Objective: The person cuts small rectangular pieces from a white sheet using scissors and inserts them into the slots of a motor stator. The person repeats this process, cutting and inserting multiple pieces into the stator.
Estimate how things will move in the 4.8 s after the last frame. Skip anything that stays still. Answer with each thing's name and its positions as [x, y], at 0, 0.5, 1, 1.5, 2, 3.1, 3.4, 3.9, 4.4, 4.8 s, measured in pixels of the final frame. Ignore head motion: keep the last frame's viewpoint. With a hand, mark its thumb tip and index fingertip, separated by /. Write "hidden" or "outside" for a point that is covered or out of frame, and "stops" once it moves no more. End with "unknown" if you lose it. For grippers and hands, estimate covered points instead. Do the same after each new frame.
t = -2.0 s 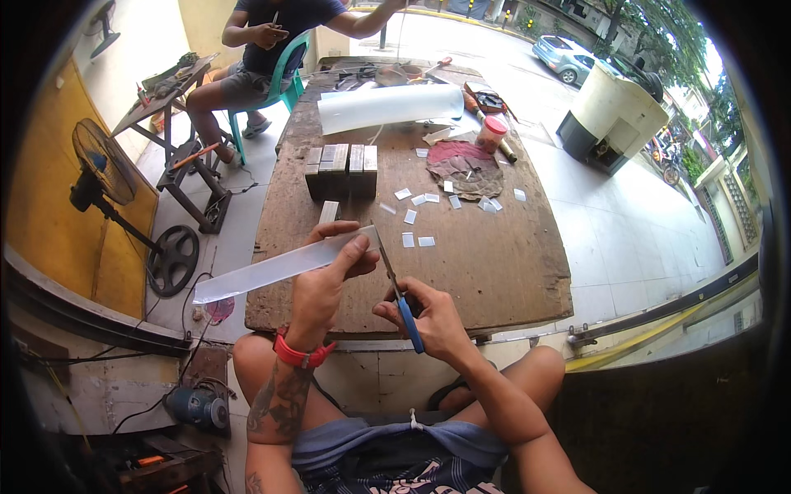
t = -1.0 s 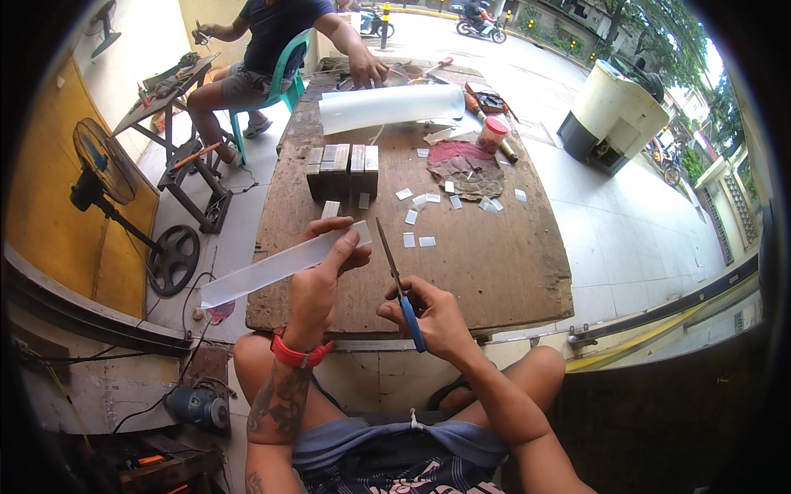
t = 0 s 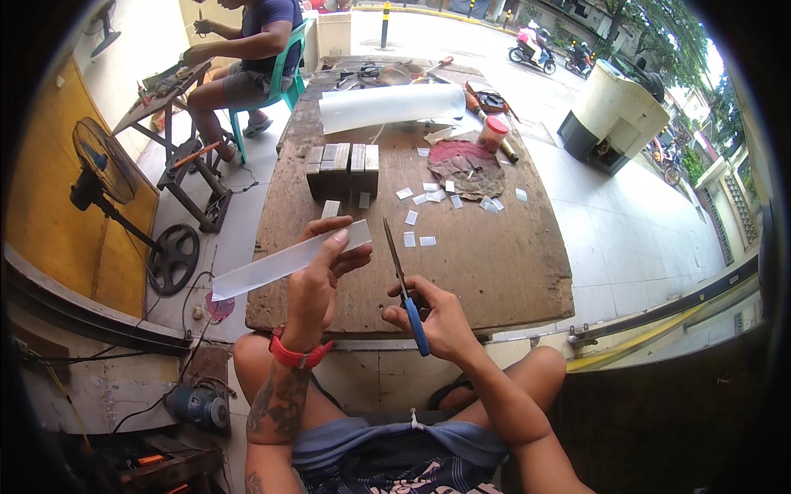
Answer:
blue-handled scissors: [405, 294] [399, 298] [399, 298] [399, 299] [491, 250] [517, 259] stops
long white insulation strip: [290, 261] [309, 257] [303, 254] [317, 256] [274, 203] [302, 206] [314, 207] stops
square slotted metal stator: [330, 211] [330, 211] [330, 211] [330, 211] [330, 211] [336, 224] [382, 243] [384, 242] [388, 243] [376, 234]
small white insulation piece: hidden hidden hidden hidden hidden [458, 326] [415, 239] [394, 258] hidden hidden
left hand: [342, 234]/[343, 219] [356, 239]/[355, 224] [343, 233]/[343, 218] [358, 240]/[358, 224] [284, 241]/[274, 228] [295, 216]/[326, 199] [316, 245]/[351, 204] [328, 265]/[359, 222] [333, 267]/[362, 225] [312, 250]/[346, 215]
right hand: [383, 312]/[393, 296] [375, 317]/[391, 302] [377, 319]/[393, 301] [375, 316]/[390, 302] [491, 269]/[507, 244] [469, 327]/[464, 318] [418, 263]/[418, 243] [398, 272]/[402, 254] [399, 277]/[393, 250] [402, 277]/[408, 250]

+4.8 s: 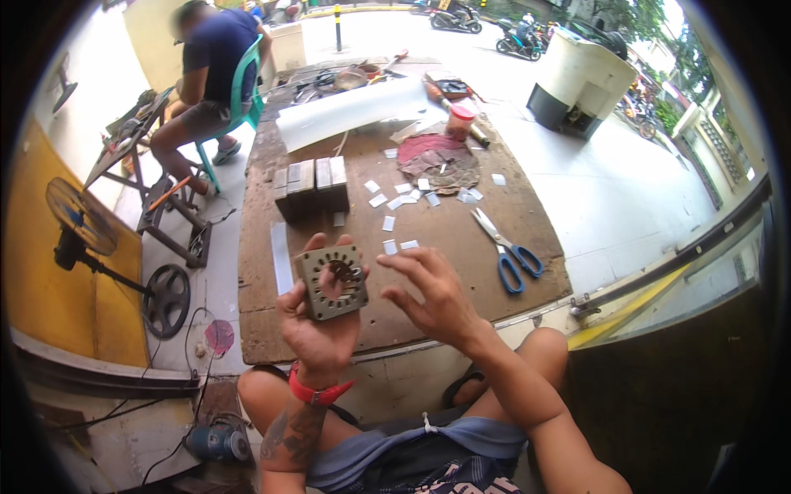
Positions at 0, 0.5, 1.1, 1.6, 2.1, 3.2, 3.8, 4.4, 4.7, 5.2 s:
square slotted metal stator: [332, 282] [337, 267] [327, 272] [318, 271] [309, 270] [307, 278] [332, 284] [329, 280] [311, 272] [300, 276]
small white insulation piece: hidden hidden hidden hidden hidden [388, 267] [376, 279] hidden hidden hidden
small white insulation piece: hidden hidden hidden hidden hidden [434, 231] [434, 231] [434, 231] [434, 231] [404, 324]
left hand: [291, 280]/[319, 236] [271, 259]/[320, 226] [272, 257]/[318, 230] unknown
right hand: [388, 289]/[389, 261] [482, 189]/[483, 189] [475, 200]/[481, 203] [459, 206]/[459, 197] [416, 225]/[407, 222] [386, 276]/[384, 258] [382, 292]/[381, 273] [375, 293]/[365, 265] [404, 265]/[405, 243] [405, 348]/[409, 330]

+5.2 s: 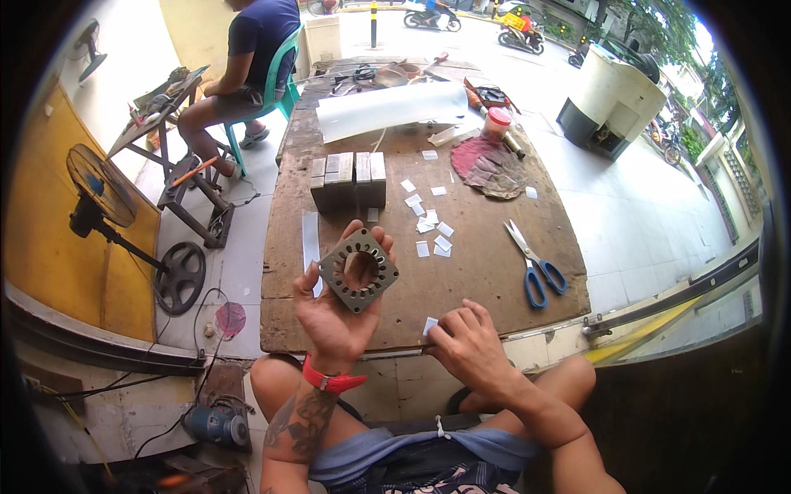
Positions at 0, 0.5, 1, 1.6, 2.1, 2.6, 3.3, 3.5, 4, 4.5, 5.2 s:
square slotted metal stator: [358, 269] [381, 288] [381, 290] [354, 273] [371, 273] [383, 283] [349, 270] [346, 266] [350, 267] [360, 271] [370, 275]
small white insulation piece: [430, 326] [419, 286] [406, 277] hidden hidden hidden hidden hidden hidden hidden hidden
small white insulation piece: [442, 242] [442, 242] [442, 242] [442, 242] [417, 269] [405, 275] hidden hidden hidden hidden hidden
small white insulation piece: [445, 228] [445, 228] [445, 228] [445, 228] [445, 228] [445, 228] [445, 228] [463, 251] [439, 336] [411, 307] [415, 286]
left hand: [308, 264]/[355, 225] [343, 296]/[373, 238] [346, 297]/[376, 240] [297, 260]/[346, 231] [330, 269]/[358, 231] [358, 286]/[367, 238] [297, 257]/[339, 234] [292, 248]/[338, 233] [357, 260]/[348, 231] [349, 262]/[353, 230] [339, 265]/[366, 232]
right hand: [426, 350]/[432, 333] [422, 298]/[421, 277] [427, 302]/[410, 286] [448, 247]/[455, 233] [425, 275]/[421, 263] [415, 288]/[407, 273] [446, 237]/[449, 225] [456, 265]/[465, 252] [454, 349]/[449, 338] [421, 314]/[419, 303] [419, 297]/[414, 282]

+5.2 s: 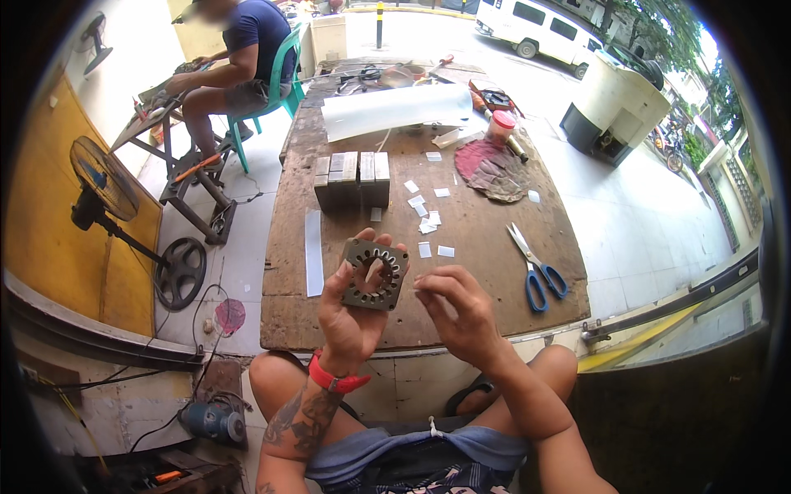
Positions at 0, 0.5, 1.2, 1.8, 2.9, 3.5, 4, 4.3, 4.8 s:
square slotted metal stator: [372, 274] [377, 281] [381, 283] [340, 256] [382, 284] [379, 283] [333, 252] [337, 252] [367, 273]
small white insulation piece: [446, 251] [446, 251] [446, 251] [441, 250] [422, 283] [404, 278] hidden hidden hidden
small white insulation piece: [425, 249] [425, 249] [425, 249] [425, 249] [425, 249] [425, 249] [425, 249] [401, 291] [418, 291]
small white insulation piece: [418, 285] [412, 280] [401, 267] hidden hidden hidden hidden hidden hidden
left hand: [342, 263]/[369, 232] [358, 276]/[370, 238] [364, 280]/[373, 241] [294, 247]/[328, 221] [352, 284]/[363, 244] [348, 283]/[360, 244] [284, 246]/[320, 216] [288, 244]/[328, 215] [325, 265]/[357, 233]
right hand: [420, 297]/[416, 282] [416, 291]/[415, 268] [420, 296]/[407, 269] [445, 255]/[449, 247] [420, 289]/[423, 274] [412, 293]/[408, 265] [433, 250]/[435, 242] [401, 314]/[404, 297] [420, 300]/[418, 283]

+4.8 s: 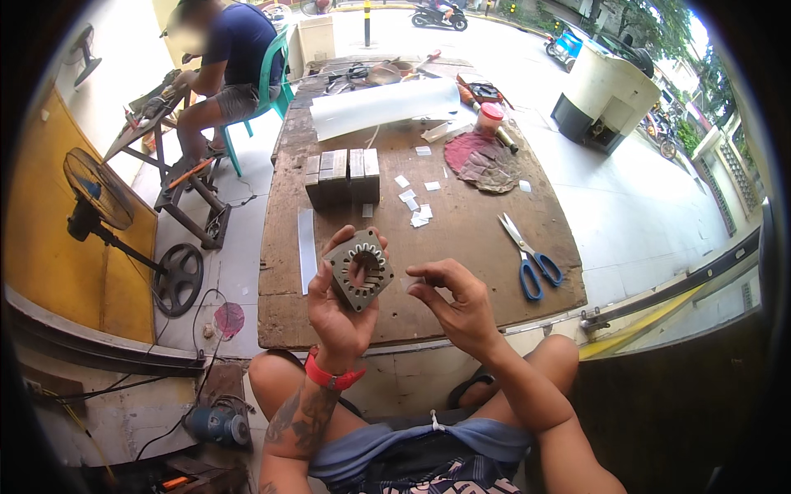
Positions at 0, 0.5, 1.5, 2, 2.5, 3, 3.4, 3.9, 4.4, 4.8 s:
square slotted metal stator: [360, 268] [377, 282] [356, 261] [361, 266] [365, 274] [358, 272] [359, 274] [339, 263] [343, 260] [348, 259]
small white insulation piece: hidden hidden hidden [435, 230] [400, 273] [393, 270] hidden hidden hidden hidden
small white insulation piece: hidden hidden hidden hidden [424, 229] [424, 229] [424, 229] [424, 229] [419, 249] [402, 335]
left hand: [318, 262]/[348, 229] [343, 279]/[368, 239] [306, 249]/[348, 222] [326, 259]/[348, 226] [336, 277]/[348, 232] [330, 281]/[340, 231] [334, 284]/[342, 232] [279, 259]/[328, 223] [280, 252]/[339, 224] [290, 251]/[343, 225]
right hand: [413, 293]/[411, 276] [408, 295]/[409, 278] [428, 216]/[430, 206] [434, 240]/[432, 226] [402, 281]/[402, 263] [399, 280]/[397, 265] [400, 286]/[386, 270] [429, 251]/[430, 233] [419, 260]/[424, 250] [410, 342]/[410, 330]

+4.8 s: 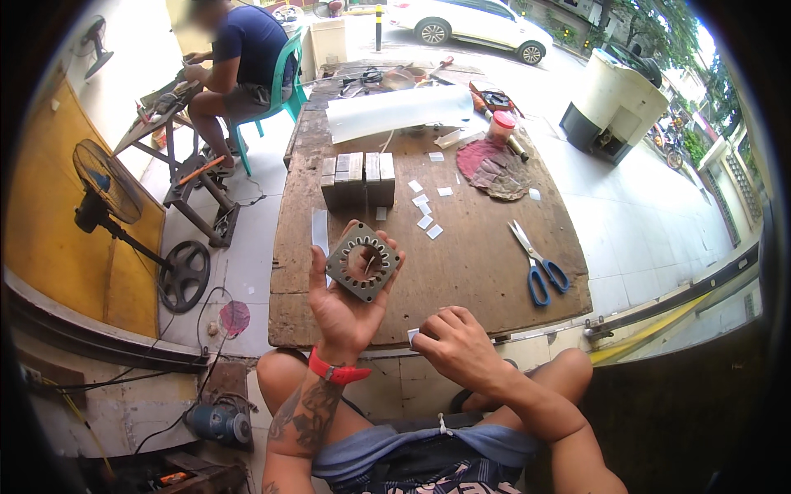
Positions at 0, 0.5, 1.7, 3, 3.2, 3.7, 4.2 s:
square slotted metal stator: [362, 261] [381, 284] [350, 262] [378, 274] [380, 275] [353, 260] [365, 264]
small white insulation piece: [413, 337] [413, 282] hidden hidden hidden hidden hidden
small white insulation piece: [434, 231] [434, 231] [434, 231] [402, 274] hidden hidden hidden
small white insulation piece: [425, 222] [425, 222] [425, 222] [425, 222] [425, 222] [425, 222] [435, 259]
left hand: [306, 250]/[358, 227] [361, 298]/[375, 241] [305, 258]/[341, 226] [354, 274]/[359, 238] [354, 273]/[360, 239] [301, 246]/[336, 220] [309, 245]/[358, 219]
right hand: [419, 345]/[420, 333] [413, 292]/[413, 273] [416, 265]/[416, 246] [423, 288]/[407, 269] [424, 287]/[407, 261] [425, 239]/[429, 226] [423, 268]/[424, 255]

